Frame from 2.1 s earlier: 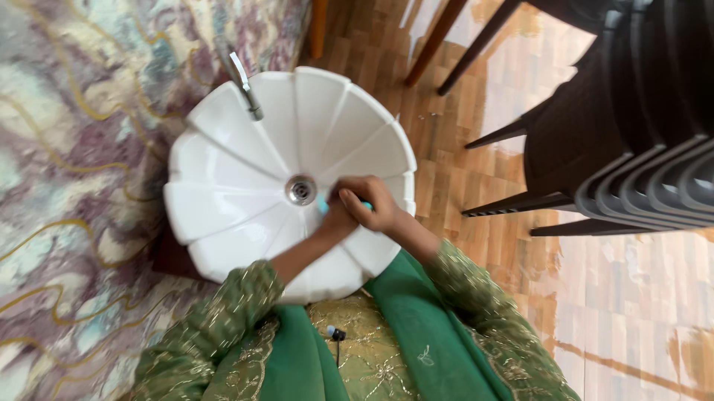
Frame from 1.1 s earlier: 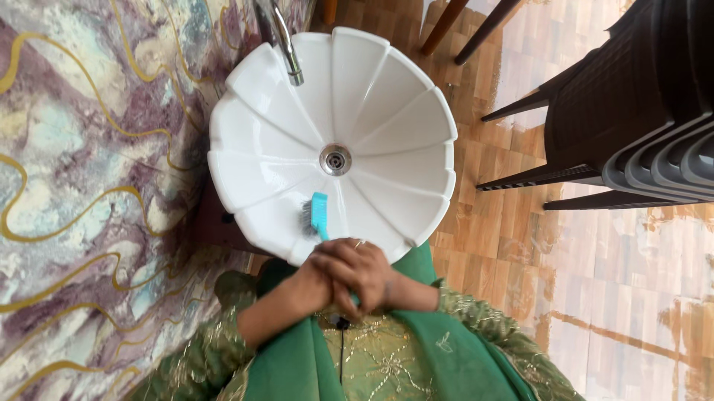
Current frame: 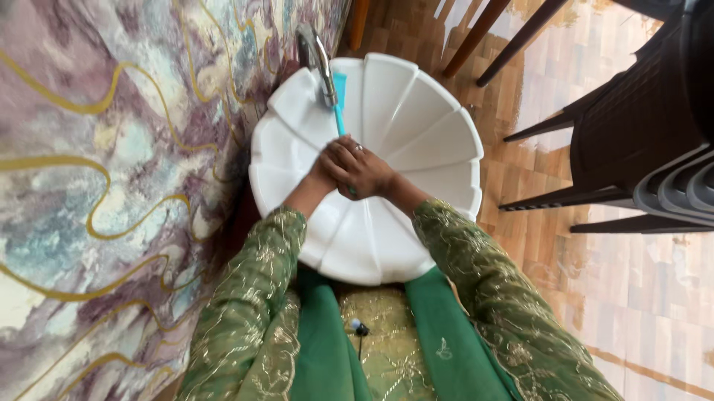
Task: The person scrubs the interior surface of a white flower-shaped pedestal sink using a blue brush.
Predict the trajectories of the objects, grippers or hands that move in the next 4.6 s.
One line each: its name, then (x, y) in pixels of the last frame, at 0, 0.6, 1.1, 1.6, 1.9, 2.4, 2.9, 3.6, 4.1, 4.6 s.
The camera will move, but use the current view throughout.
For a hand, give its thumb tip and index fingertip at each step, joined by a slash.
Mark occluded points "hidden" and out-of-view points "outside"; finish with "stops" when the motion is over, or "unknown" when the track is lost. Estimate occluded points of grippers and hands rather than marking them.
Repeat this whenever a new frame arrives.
blue scrub brush: (340, 120) (393, 173) (412, 133) (416, 119) (439, 171) (404, 199) (377, 188) (348, 243) (307, 204) (294, 164)
left hand: (354, 170)/(357, 157) (389, 208)/(394, 195) (413, 175)/(417, 162) (417, 168)/(421, 154) (433, 202)/(438, 188) (418, 232)/(428, 215) (404, 220)/(406, 206) (359, 286)/(367, 274) (329, 251)/(334, 230) (324, 215)/(322, 200)
right hand: (341, 190)/(327, 167) (370, 217)/(362, 200) (397, 188)/(393, 176) (411, 169)/(407, 150) (413, 216)/(414, 194) (415, 232)/(410, 212) (391, 211)/(379, 196) (359, 280)/(343, 254) (317, 264)/(294, 234) (308, 234)/(283, 202)

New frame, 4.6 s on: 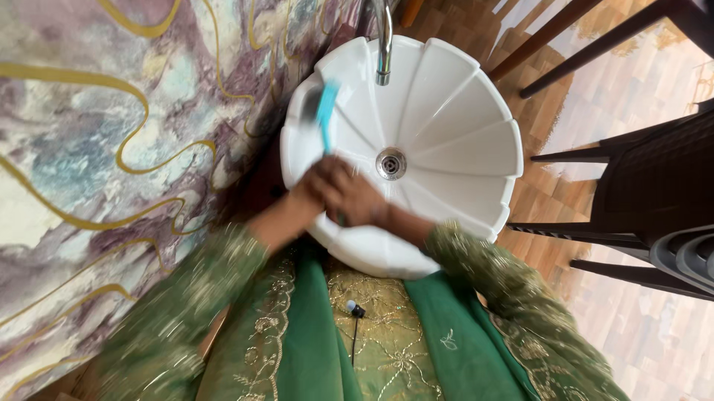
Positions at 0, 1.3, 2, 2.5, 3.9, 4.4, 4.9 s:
blue scrub brush: (326, 136) (368, 200) (407, 240) (419, 238) (376, 220) (395, 203) (420, 212)
left hand: (342, 193)/(343, 177) (383, 241)/(386, 225) (416, 272)/(424, 259) (423, 263)/(430, 252) (391, 247)/(400, 238) (390, 239)/(397, 222) (429, 254)/(432, 233)
right hand: (327, 212)/(310, 175) (365, 241)/(354, 216) (423, 267)/(414, 246) (420, 259)/(414, 239) (397, 247)/(389, 222) (374, 238)/(376, 219) (434, 262)/(426, 244)

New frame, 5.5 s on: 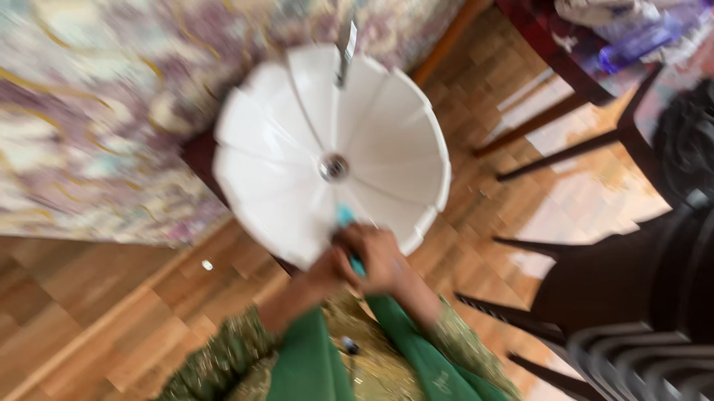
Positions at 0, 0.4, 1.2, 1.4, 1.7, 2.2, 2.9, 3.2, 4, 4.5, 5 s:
blue scrub brush: (348, 229) (331, 191) (365, 181) (389, 189) (368, 174) (401, 145) (410, 154) (389, 175) (396, 134) (381, 151) (371, 153)
left hand: (363, 277)/(364, 249) (353, 229)/(354, 218) (392, 205)/(387, 194) (410, 213)/(403, 203) (390, 199)/(383, 186) (421, 171)/(411, 164) (424, 145)/(414, 140) (396, 161)/(387, 157) (377, 123)/(370, 125) (368, 125)/(356, 130) (365, 126)/(352, 132)
right hand: (338, 257)/(337, 243) (327, 225)/(319, 205) (400, 207)/(379, 196) (415, 209)/(398, 201) (402, 202)/(384, 195) (441, 161)/(428, 157) (463, 144)/(448, 147) (450, 152)/(435, 159) (446, 101)/(438, 113) (423, 115)/(415, 130) (412, 122)/(397, 134)

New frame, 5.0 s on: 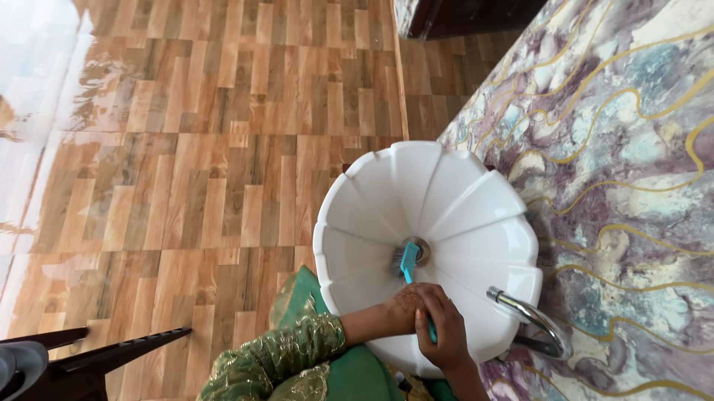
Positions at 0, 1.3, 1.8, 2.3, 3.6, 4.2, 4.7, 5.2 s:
blue scrub brush: (408, 277) (413, 287) (415, 278) (420, 279) (416, 277) (422, 286) (435, 288) (433, 282)
left hand: (430, 312)/(432, 295) (431, 301)/(426, 293) (445, 291)/(438, 278) (440, 309)/(440, 298) (432, 305)/(433, 292) (445, 309)/(451, 295) (449, 315)/(456, 300) (436, 311)/(440, 302)
right hand: (420, 311)/(418, 287) (427, 319)/(421, 298) (435, 309)/(433, 288) (439, 313)/(429, 294) (432, 312)/(422, 290) (446, 304)/(433, 286) (450, 314)/(436, 299) (425, 311)/(421, 303)

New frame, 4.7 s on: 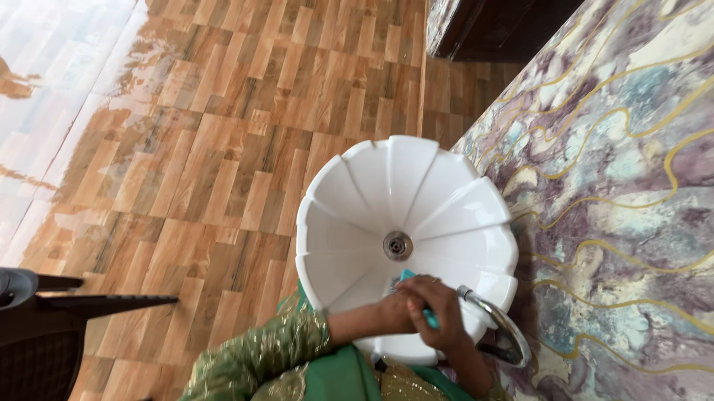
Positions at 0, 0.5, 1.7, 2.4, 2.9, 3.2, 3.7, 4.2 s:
blue scrub brush: (411, 285) (409, 278) (397, 263) (399, 265) (393, 247) (395, 265) (406, 257) (400, 299)
left hand: (425, 320)/(434, 306) (411, 313)/(416, 305) (414, 298)/(419, 287) (410, 312)/(419, 301) (416, 328)/(422, 322) (416, 300)/(418, 294) (427, 291)/(428, 283) (427, 310)/(425, 307)
right hand: (414, 302)/(404, 286) (391, 296)/(389, 288) (399, 285)/(398, 270) (399, 297)/(403, 264) (389, 295)/(381, 266) (402, 292)/(393, 276) (411, 286)/(405, 274) (425, 312)/(412, 303)

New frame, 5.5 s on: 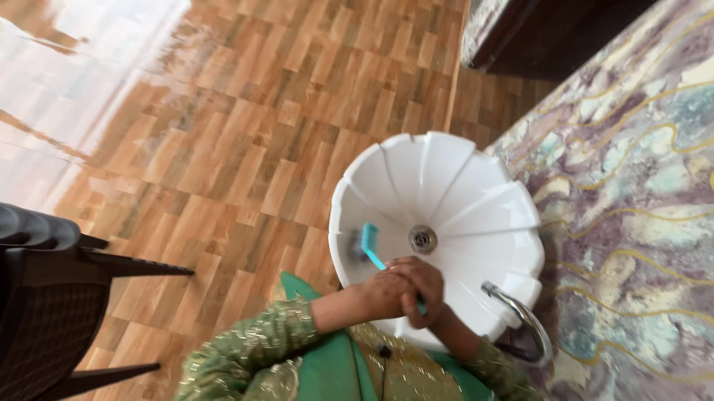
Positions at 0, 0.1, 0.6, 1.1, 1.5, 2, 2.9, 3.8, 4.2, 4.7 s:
blue scrub brush: (376, 260) (370, 255) (394, 211) (436, 190) (457, 209) (427, 250) (375, 259) (415, 298) (446, 315) (424, 290)
left hand: (411, 299)/(415, 290) (399, 297)/(406, 287) (390, 274)/(403, 258) (409, 245)/(418, 236) (427, 258)/(431, 257) (418, 286)/(423, 277) (401, 286)/(403, 275) (418, 305)/(426, 294) (441, 318)/(447, 300) (444, 301)/(446, 289)
right hand: (404, 294)/(397, 271) (390, 295)/(386, 272) (380, 259)/(380, 237) (403, 230)/(408, 211) (417, 244)/(424, 227) (420, 257)/(422, 245) (403, 289)/(394, 267) (409, 288)/(415, 285) (445, 302)/(443, 293) (456, 307)/(452, 296)

